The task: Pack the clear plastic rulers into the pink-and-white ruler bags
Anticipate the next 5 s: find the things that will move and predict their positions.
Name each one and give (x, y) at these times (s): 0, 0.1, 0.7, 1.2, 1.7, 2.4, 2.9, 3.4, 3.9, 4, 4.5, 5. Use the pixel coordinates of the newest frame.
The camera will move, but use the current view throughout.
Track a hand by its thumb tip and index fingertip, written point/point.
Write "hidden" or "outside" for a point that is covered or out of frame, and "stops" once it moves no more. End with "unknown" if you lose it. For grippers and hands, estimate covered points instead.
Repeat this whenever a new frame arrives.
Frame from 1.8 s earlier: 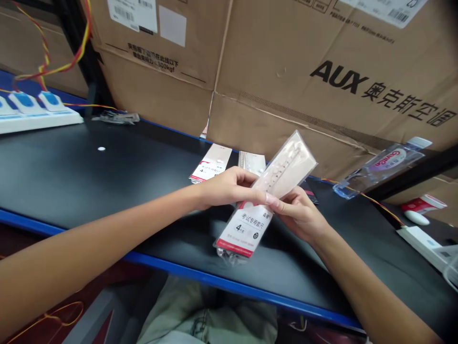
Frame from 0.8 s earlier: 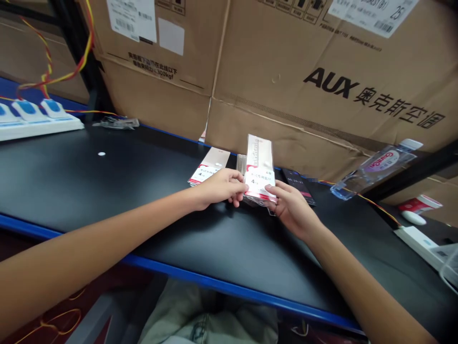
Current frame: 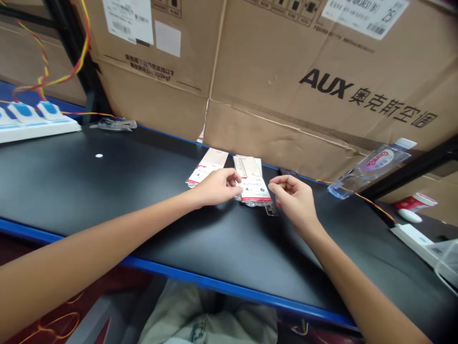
clear plastic stencil ruler: (270, 201) (270, 201) (271, 213) (272, 214) (275, 217) (276, 219) (273, 218) (271, 221) (262, 220) (261, 220) (265, 222) (263, 210)
left hand: (243, 191)/(241, 185) (246, 197)/(243, 186) (242, 199)/(245, 190) (234, 196)/(242, 187) (229, 181)/(233, 179) (226, 180)/(229, 177) (239, 188)/(242, 190) (237, 188)/(239, 190) (236, 189)/(238, 191) (235, 189)/(238, 191) (246, 192)/(250, 194) (267, 245)/(264, 245)
right hand: (271, 184)/(272, 184) (275, 185)/(274, 183) (267, 197)/(264, 194) (266, 203)/(261, 194) (267, 205)/(264, 193) (266, 202)/(261, 190) (269, 197)/(261, 189) (268, 201)/(260, 183) (265, 197)/(263, 185) (265, 196)/(263, 184) (265, 191)/(263, 184) (267, 190)/(266, 188)

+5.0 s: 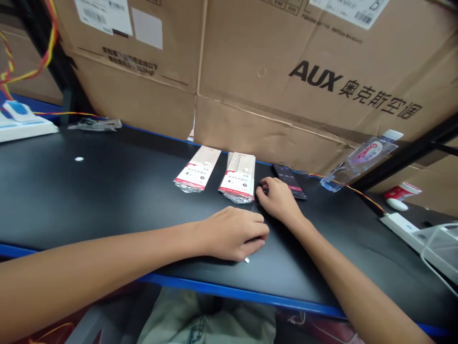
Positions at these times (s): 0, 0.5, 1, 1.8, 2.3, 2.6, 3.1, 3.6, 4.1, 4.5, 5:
clear plastic stencil ruler: (255, 209) (252, 232) (264, 249) (272, 193) (273, 186) (267, 191) (265, 197) (263, 203) (261, 209) (260, 212) (260, 216)
pink-and-white ruler bag: (198, 168) (198, 168) (198, 168) (198, 168) (198, 168) (204, 164) (208, 168) (203, 167) (194, 165) (190, 161) (190, 146)
left hand: (261, 245)/(259, 245) (263, 242)/(253, 243) (261, 307)/(255, 281) (263, 232)/(273, 227) (220, 169)/(213, 164) (209, 172)/(206, 165) (212, 178)/(215, 176) (216, 176)/(213, 166) (205, 172)/(197, 156) (202, 160)/(196, 159) (182, 147)/(190, 146)
right hand: (260, 187)/(259, 185) (260, 190)/(262, 193) (261, 189)/(264, 196) (272, 174)/(281, 165) (273, 175)/(273, 173) (265, 180)/(265, 178) (260, 183)/(259, 184) (257, 186)/(256, 188) (255, 190)/(254, 192) (253, 191)/(254, 196) (253, 193)/(253, 197)

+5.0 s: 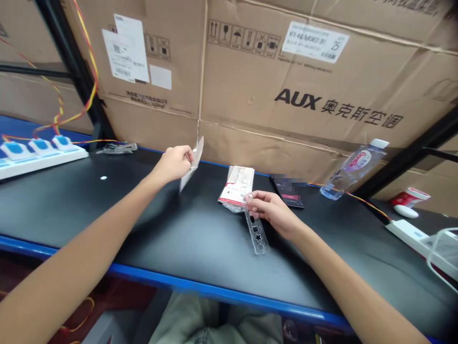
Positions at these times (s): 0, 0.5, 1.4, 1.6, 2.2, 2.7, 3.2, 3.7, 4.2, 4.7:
clear plastic stencil ruler: (254, 223) (251, 228) (244, 229) (247, 224) (242, 229) (247, 243) (247, 248) (237, 235) (232, 236) (229, 233)
pink-and-white ruler bag: (192, 164) (226, 176) (212, 202) (214, 211) (213, 209) (212, 204) (214, 204) (213, 210) stops
left hand: (187, 165)/(193, 164) (219, 176)/(222, 186) (235, 209)/(218, 206) (241, 233)/(236, 222) (230, 215)/(223, 213) (233, 204)/(220, 206) (233, 202)/(223, 205) (243, 211)/(228, 214) (237, 218)/(229, 217) (235, 212)/(228, 214)
right hand: (247, 202)/(247, 206) (245, 208)/(242, 205) (246, 210)/(242, 208) (249, 209)/(245, 208) (239, 210)/(239, 212) (241, 221)/(238, 219) (241, 226)/(229, 214) (243, 214)/(235, 197) (240, 214)/(232, 200) (241, 246)/(227, 198)

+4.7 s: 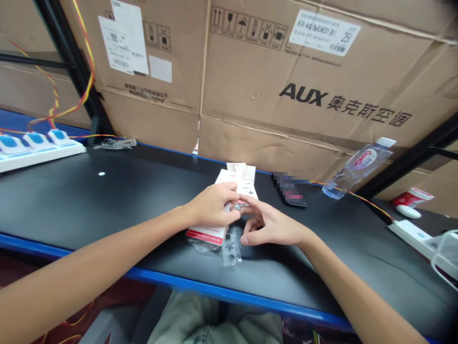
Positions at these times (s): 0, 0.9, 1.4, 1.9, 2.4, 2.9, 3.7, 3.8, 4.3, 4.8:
pink-and-white ruler bag: (215, 208) (215, 201) (215, 204) (216, 204) (218, 203) (221, 203) (234, 204) (234, 202) (230, 189) (233, 193)
left hand: (237, 211)/(229, 212) (235, 204)/(228, 208) (232, 201)/(224, 206) (236, 204)/(226, 206) (233, 194)/(226, 199) (234, 192)/(228, 199) (240, 190)/(235, 198) (241, 192)/(236, 198) (238, 188)/(238, 186) (238, 186)/(236, 164)
right hand: (243, 245)/(229, 196) (247, 267)/(236, 187) (234, 237)/(231, 190) (233, 237)/(236, 212) (233, 228)/(233, 211) (238, 225)/(240, 226) (247, 203)/(258, 208) (248, 200)/(254, 198) (252, 197)/(251, 186) (259, 191)/(254, 183)

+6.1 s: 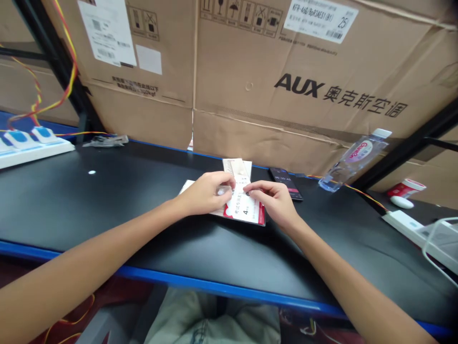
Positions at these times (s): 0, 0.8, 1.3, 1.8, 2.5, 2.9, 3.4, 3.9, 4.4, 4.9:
left hand: (229, 192)/(234, 192) (234, 194)/(237, 190) (230, 196)/(233, 195) (230, 194)/(232, 195) (231, 195)/(233, 194) (233, 204)/(234, 196) (230, 208)/(233, 201) (230, 206)/(235, 205) (232, 204)/(237, 205) (232, 209)/(236, 208)

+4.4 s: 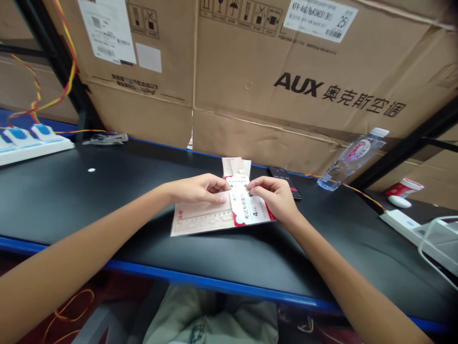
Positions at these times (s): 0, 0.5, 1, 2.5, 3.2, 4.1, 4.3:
pink-and-white ruler bag: (224, 208) (223, 209) (223, 209) (223, 211) (246, 177) (240, 179) (238, 177)
left hand: (231, 201)/(236, 203) (230, 206)/(234, 205) (229, 203)/(233, 205) (234, 204)/(234, 203) (223, 170)/(222, 170) (234, 188)/(230, 185) (234, 197)/(229, 187)
right hand: (252, 190)/(248, 190) (249, 192)/(246, 192) (249, 193)/(245, 193) (252, 188)/(248, 186) (281, 166)/(281, 165) (252, 180)/(254, 179) (252, 180)/(255, 173)

